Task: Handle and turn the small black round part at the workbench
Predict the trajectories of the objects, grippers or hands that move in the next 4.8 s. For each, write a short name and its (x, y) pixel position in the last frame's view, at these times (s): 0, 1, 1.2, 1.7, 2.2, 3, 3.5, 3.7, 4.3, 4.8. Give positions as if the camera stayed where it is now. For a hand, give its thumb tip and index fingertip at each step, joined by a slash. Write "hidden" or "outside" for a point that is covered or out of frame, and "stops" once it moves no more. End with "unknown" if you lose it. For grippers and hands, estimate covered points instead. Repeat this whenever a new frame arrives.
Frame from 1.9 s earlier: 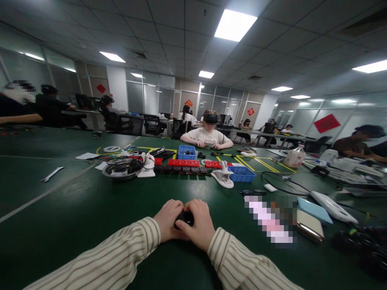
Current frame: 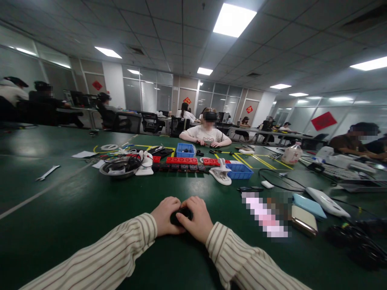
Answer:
left hand: (182, 232)/(182, 214) (182, 230)/(183, 216) (183, 232)/(185, 210) (181, 229)/(184, 215) (185, 234)/(185, 207) (187, 229)/(185, 205) (182, 231)/(186, 218) (185, 233)/(187, 208) (181, 231)/(184, 219) (186, 234)/(186, 213)
right hand: (178, 216)/(181, 212) (181, 217)/(180, 214) (178, 218)/(179, 207) (179, 217)/(180, 213) (180, 212)/(184, 207) (180, 211)/(185, 206) (181, 217)/(179, 216) (181, 213)/(185, 205) (181, 220)/(177, 221) (177, 216)/(185, 212)

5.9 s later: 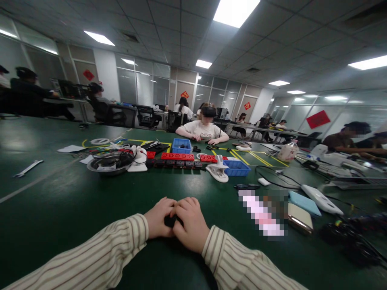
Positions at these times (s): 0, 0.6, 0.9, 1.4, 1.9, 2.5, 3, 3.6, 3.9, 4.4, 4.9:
left hand: (175, 233)/(179, 220) (180, 236)/(181, 212) (177, 235)/(181, 220) (179, 240)/(180, 213) (177, 237)/(182, 218) (176, 236)/(180, 221) (181, 241)/(179, 213) (176, 243)/(183, 214) (182, 240)/(178, 216) (177, 238)/(184, 216) (179, 242)/(180, 220)
right hand: (176, 222)/(173, 219) (170, 218)/(177, 213) (175, 222)/(171, 219) (169, 218)/(178, 214) (174, 228)/(170, 223) (175, 222)/(174, 220) (173, 214)/(181, 213) (169, 229)/(170, 216) (168, 221)/(179, 217) (173, 227)/(169, 220) (168, 223)/(176, 219)

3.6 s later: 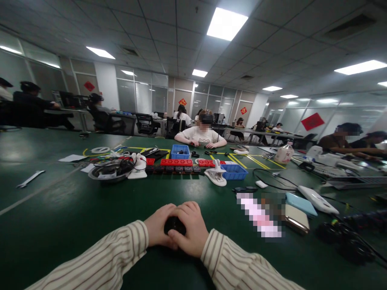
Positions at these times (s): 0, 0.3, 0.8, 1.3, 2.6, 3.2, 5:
black round ring part: (173, 227) (175, 225) (171, 228) (173, 225) (169, 229) (170, 222) (189, 213)
black round cap part: hidden hidden hidden hidden hidden (180, 212) (377, 256)
left hand: (175, 247)/(181, 218) (181, 244)/(177, 220) (176, 242)/(183, 220) (178, 246)/(178, 224) (174, 240)/(180, 222) (176, 235)/(177, 218) (175, 215)/(176, 199)
right hand: (168, 231)/(169, 220) (167, 225)/(177, 220) (172, 230)/(168, 224) (167, 227)/(174, 222) (170, 235)/(166, 224) (181, 214)/(176, 201) (370, 248)/(378, 251)

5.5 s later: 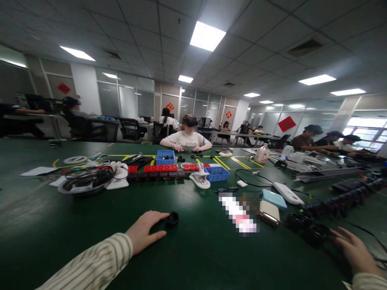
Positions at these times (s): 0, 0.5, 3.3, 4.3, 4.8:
black round ring part: (172, 219) (181, 225) (322, 233) hidden hidden
left hand: (164, 231)/(169, 215) (179, 234)/(181, 221) (175, 245)/(179, 226) outside/(151, 244) outside

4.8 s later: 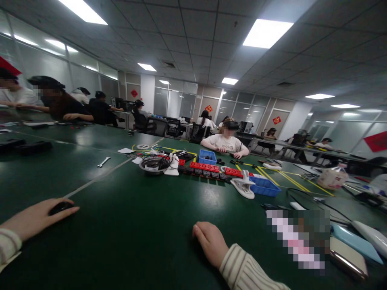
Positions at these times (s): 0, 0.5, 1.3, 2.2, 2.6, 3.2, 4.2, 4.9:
black round two-piece part: (61, 209) (175, 215) (208, 232) (207, 231) (210, 231) (203, 234) (204, 234) (206, 237)
left hand: (71, 203)/(69, 203) (182, 224)/(179, 217) (211, 244)/(212, 235) (211, 244)/(211, 232) (212, 245)/(211, 231) (205, 253)/(210, 238) (206, 250)/(205, 234) (207, 261)/(209, 232)
right hand: (194, 223)/(195, 239) (203, 223)/(200, 219) (203, 232)/(208, 229) (203, 229)/(207, 227) (205, 231)/(209, 227) (203, 246)/(204, 232) (199, 238)/(208, 231) (202, 241)/(208, 229)

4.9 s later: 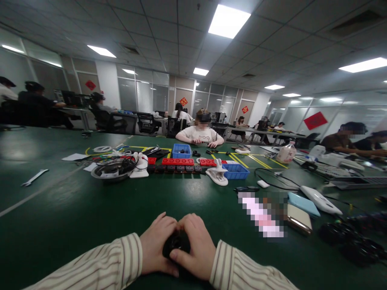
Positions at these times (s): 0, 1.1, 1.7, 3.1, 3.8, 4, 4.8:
black round two-piece part: (177, 243) (175, 245) (177, 245) (167, 244) (169, 247) (172, 250) (171, 250)
left hand: (178, 270)/(181, 234) (178, 266)/(180, 242) (182, 268)/(180, 227) (177, 261)/(179, 242) (174, 260)/(179, 244) (176, 264)/(185, 231) (174, 269)/(186, 236)
right hand: (167, 254)/(176, 235) (177, 248)/(174, 241) (177, 239)/(177, 230) (182, 258)/(168, 261) (182, 256)/(171, 255) (177, 258)/(165, 251) (175, 257)/(163, 246)

